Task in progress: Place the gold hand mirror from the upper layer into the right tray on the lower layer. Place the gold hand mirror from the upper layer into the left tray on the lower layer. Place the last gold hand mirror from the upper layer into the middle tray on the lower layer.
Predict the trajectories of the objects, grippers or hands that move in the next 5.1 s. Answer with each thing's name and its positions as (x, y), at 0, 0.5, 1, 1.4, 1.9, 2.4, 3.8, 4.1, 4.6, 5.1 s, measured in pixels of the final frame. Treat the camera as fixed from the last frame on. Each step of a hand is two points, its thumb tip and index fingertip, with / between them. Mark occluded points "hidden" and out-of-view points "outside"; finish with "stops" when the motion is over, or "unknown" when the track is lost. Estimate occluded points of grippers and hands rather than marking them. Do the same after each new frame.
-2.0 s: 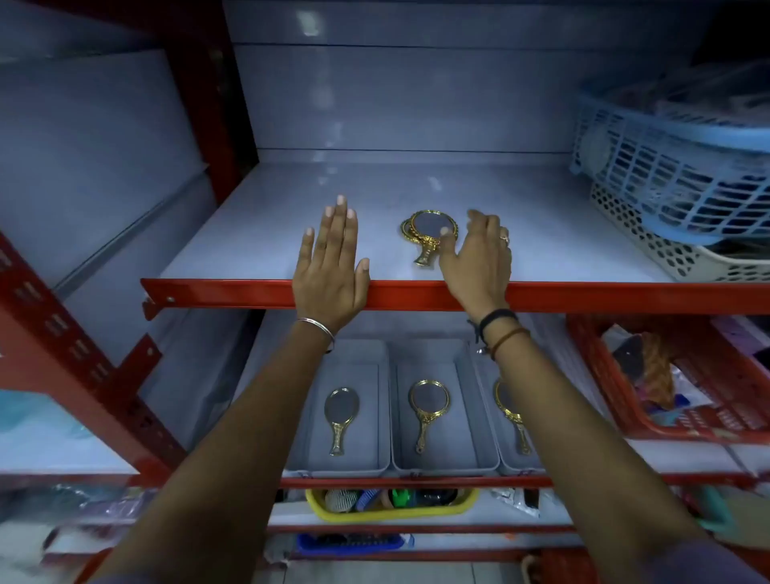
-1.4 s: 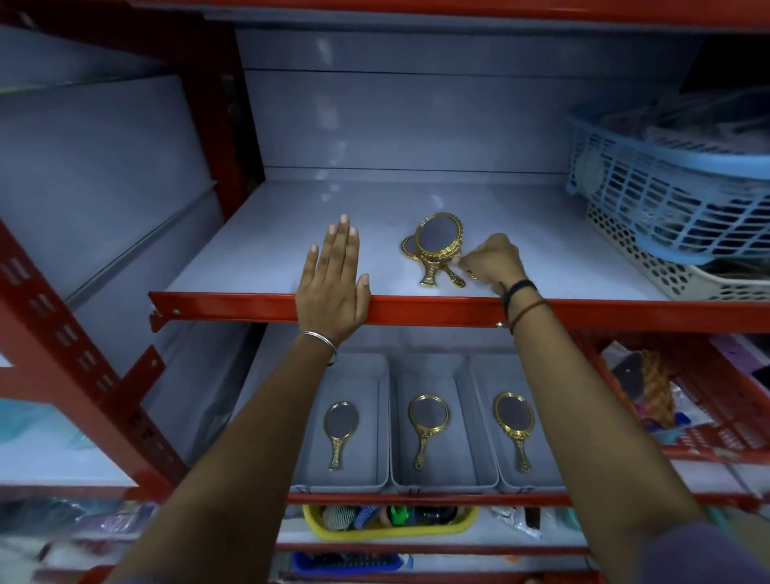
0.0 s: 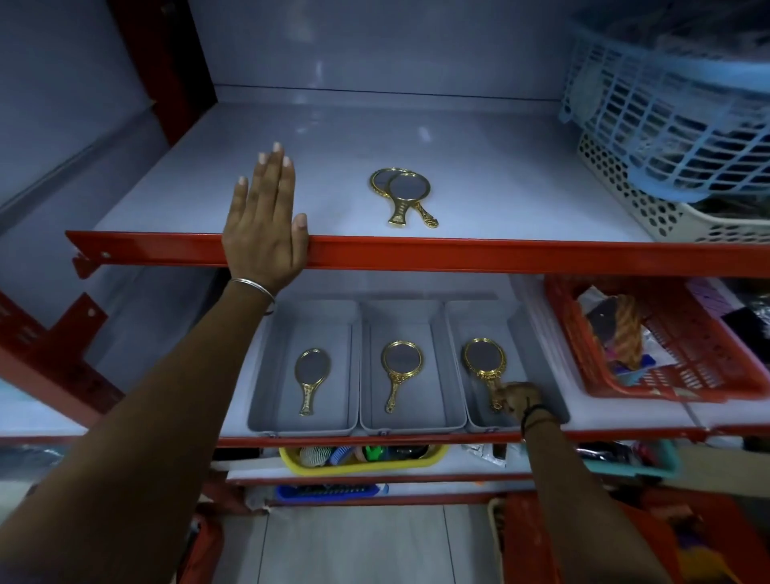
small oval gold hand mirror: (405, 194) (405, 194) (404, 188) (415, 174) (357, 338) (307, 371) stops
round gold hand mirror: (392, 188) (392, 188) (392, 188) (392, 188) (392, 188) (392, 188) (387, 182) (401, 185) (408, 355) (399, 360)
right hand: (490, 386)/(495, 401) (498, 302)/(500, 319) (398, 210)/(416, 193) (408, 190)/(412, 197) (365, 374)/(366, 376) (311, 401)/(313, 402) (399, 194)/(412, 193) (419, 231)/(415, 234) (410, 389)/(412, 390) (388, 385)/(395, 387)

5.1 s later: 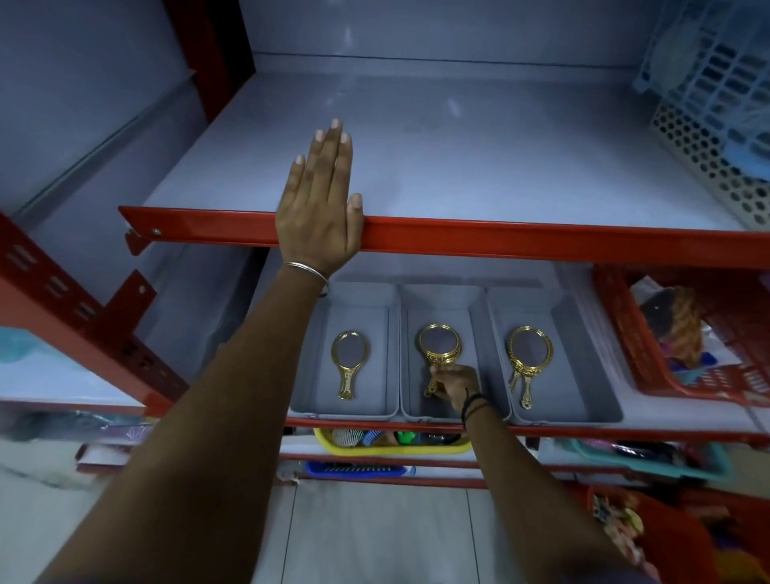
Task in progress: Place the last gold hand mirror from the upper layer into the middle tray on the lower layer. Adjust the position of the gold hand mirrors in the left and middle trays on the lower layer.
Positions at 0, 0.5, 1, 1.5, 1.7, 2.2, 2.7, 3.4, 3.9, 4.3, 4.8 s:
left hand: (350, 186)/(332, 132) (356, 243)/(347, 192) (323, 351)/(323, 337) (333, 360)/(333, 352) (333, 361)/(333, 349) (327, 355)/(330, 350) (411, 346)/(416, 345) (437, 380)/(433, 375) (423, 350)/(417, 346) stops
right hand: (427, 372)/(434, 375) (408, 335)/(412, 348) (373, 364)/(371, 363) (368, 359)/(365, 355) (367, 361)/(361, 359) (373, 359)/(368, 356) (447, 365)/(443, 372) (451, 386)/(442, 387) (465, 355)/(459, 356) (467, 362)/(453, 358) (470, 356)/(455, 355)

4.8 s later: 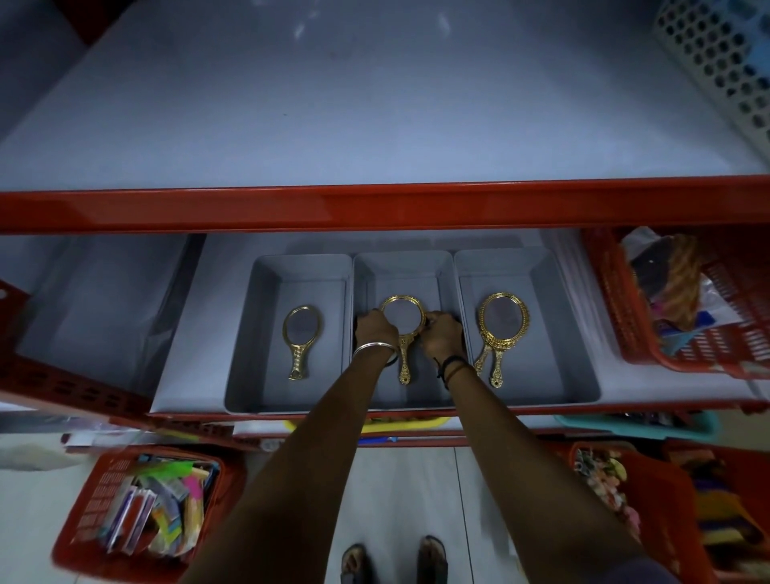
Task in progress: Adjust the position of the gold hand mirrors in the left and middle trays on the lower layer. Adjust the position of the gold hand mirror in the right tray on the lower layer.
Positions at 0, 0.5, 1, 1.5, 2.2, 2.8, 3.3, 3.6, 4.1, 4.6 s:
left hand: (382, 329)/(379, 326) (382, 330)/(378, 327) (391, 352)/(389, 354) (394, 341)/(396, 344) (497, 328)/(474, 305) (498, 340)/(484, 318) (496, 340)/(483, 319) (495, 333)/(484, 315) (494, 345)/(489, 345) (500, 354)/(501, 361)
right hand: (435, 331)/(420, 330) (433, 331)/(422, 329) (419, 355)/(416, 362) (418, 340)/(415, 346) (517, 334)/(516, 329) (520, 336)/(515, 324) (515, 332)/(514, 329) (517, 331)/(514, 328) (521, 345)/(529, 353) (529, 359)/(519, 360)

